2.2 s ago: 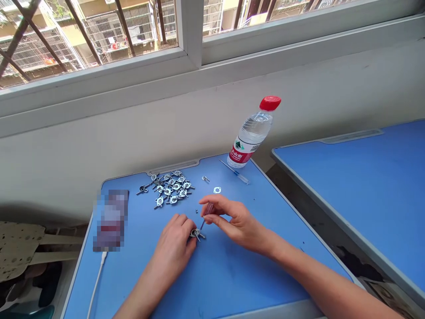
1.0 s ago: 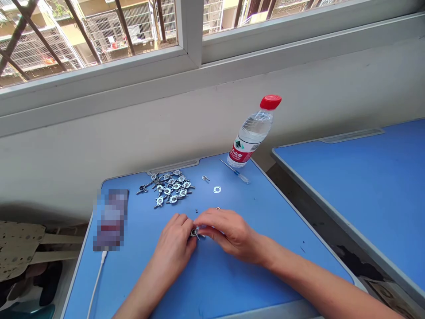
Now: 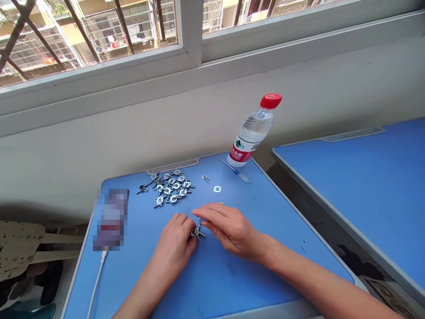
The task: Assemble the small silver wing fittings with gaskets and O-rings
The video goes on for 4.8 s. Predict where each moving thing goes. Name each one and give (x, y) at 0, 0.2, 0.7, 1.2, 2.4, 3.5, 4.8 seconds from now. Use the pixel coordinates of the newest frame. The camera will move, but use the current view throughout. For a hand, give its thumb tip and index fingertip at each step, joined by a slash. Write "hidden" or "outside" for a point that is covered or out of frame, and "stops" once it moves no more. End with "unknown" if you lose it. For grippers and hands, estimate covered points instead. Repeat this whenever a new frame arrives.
small screwdriver with purple handle: (203, 222) (201, 225) (201, 225) (202, 225) (205, 219) (199, 208) (202, 210)
left hand: (188, 235)/(195, 237) (189, 235)/(197, 236) (189, 235)/(196, 236) (190, 234)/(197, 236) (193, 227)/(196, 231) (193, 228)/(197, 227) (192, 230)/(194, 230)
right hand: (206, 221)/(191, 216) (205, 223)/(192, 221) (205, 223)/(192, 223) (204, 223)/(193, 219) (205, 218)/(196, 217) (206, 208)/(196, 203) (203, 212)/(193, 205)

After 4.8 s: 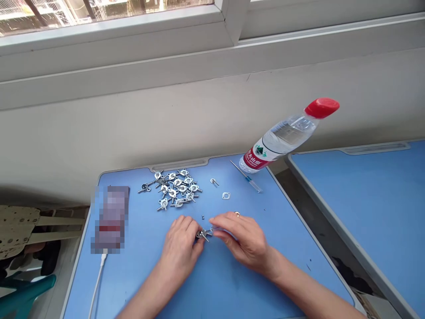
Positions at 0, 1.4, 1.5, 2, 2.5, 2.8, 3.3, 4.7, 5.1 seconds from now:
small screwdriver with purple handle: (218, 229) (227, 224) (222, 226) (219, 217) (225, 214) (226, 213) (264, 191) hidden (217, 222)
left hand: (197, 236)/(200, 238) (195, 235)/(198, 235) (195, 235)/(198, 235) (191, 244)/(198, 237) (202, 238)/(206, 230) (202, 236)/(208, 228) (197, 237)/(206, 221) (201, 243)/(206, 222) (199, 242)/(205, 220)
right hand: (218, 231)/(208, 223) (220, 223)/(223, 227) (216, 224)/(220, 230) (217, 214)/(215, 219) (224, 210)/(223, 214) (225, 210)/(224, 214) (255, 190)/(251, 195) (208, 215)/(203, 217) (217, 220)/(211, 224)

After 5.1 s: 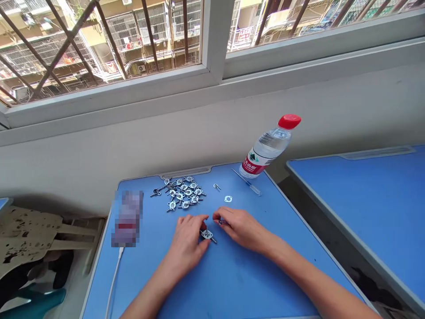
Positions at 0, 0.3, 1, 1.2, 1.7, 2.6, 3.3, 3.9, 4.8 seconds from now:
small screwdriver with purple handle: (221, 222) (217, 237) (218, 240) (218, 240) (221, 235) (220, 237) (230, 220) (222, 226) (218, 229)
left hand: (205, 240)/(210, 220) (204, 239)/(208, 219) (202, 239)/(212, 222) (202, 239)/(212, 222) (203, 239)/(212, 221) (203, 239)/(213, 223) (204, 239)/(214, 225) (207, 240)/(214, 237) (207, 240)/(214, 239)
right hand: (220, 220)/(215, 223) (220, 231)/(217, 238) (222, 233)/(216, 241) (221, 234)/(213, 241) (224, 233)/(216, 239) (217, 236)/(213, 242) (223, 216)/(219, 223) (220, 227)/(216, 234) (224, 229)/(209, 225)

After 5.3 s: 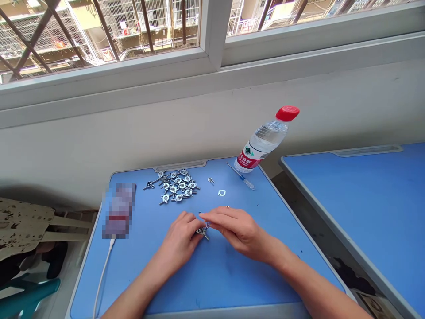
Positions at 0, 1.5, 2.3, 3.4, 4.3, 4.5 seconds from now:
left hand: (199, 233)/(205, 232) (198, 233)/(204, 234) (199, 234)/(206, 231) (200, 233)/(202, 236) (200, 235)/(210, 222) (200, 235)/(208, 226)
right hand: (215, 223)/(198, 218) (216, 224)/(199, 222) (213, 224)/(200, 221) (213, 229)/(203, 228) (213, 225)/(202, 224) (212, 225)/(201, 224)

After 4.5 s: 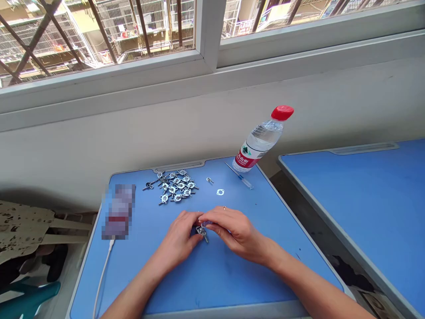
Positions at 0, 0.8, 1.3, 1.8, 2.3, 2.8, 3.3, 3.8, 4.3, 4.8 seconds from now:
left hand: (199, 234)/(207, 226) (200, 234)/(201, 233) (199, 233)/(199, 235) (199, 234)/(202, 233) (201, 236)/(203, 234) (201, 235)/(204, 233) (200, 235)/(206, 229) (201, 233)/(205, 229) (202, 232)/(203, 232) (202, 234)/(201, 231)
right hand: (210, 224)/(199, 224) (210, 225)/(198, 226) (208, 226)/(199, 229) (207, 223)/(202, 227) (206, 226)/(197, 227) (208, 226)/(195, 228) (208, 225)/(192, 221) (206, 228)/(194, 222) (208, 225)/(191, 225) (201, 226)/(189, 226)

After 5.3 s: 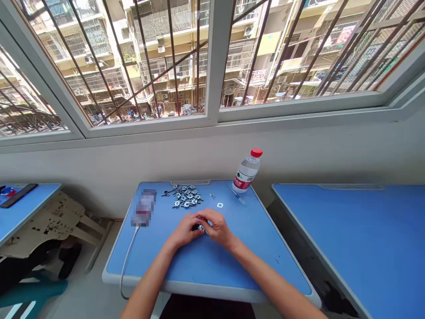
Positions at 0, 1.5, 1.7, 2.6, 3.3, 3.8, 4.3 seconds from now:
small screwdriver with purple handle: (205, 222) hidden hidden hidden (205, 212) stops
left hand: (205, 232)/(206, 229) (208, 223)/(205, 222) (207, 228)/(205, 221) (200, 225)/(202, 223) (198, 225)/(200, 206) stops
right hand: (198, 218)/(195, 219) (197, 219)/(192, 221) (197, 217)/(192, 220) (195, 210)/(193, 215) (203, 210)/(198, 208) (206, 211)/(201, 208) (203, 212)/(195, 208)

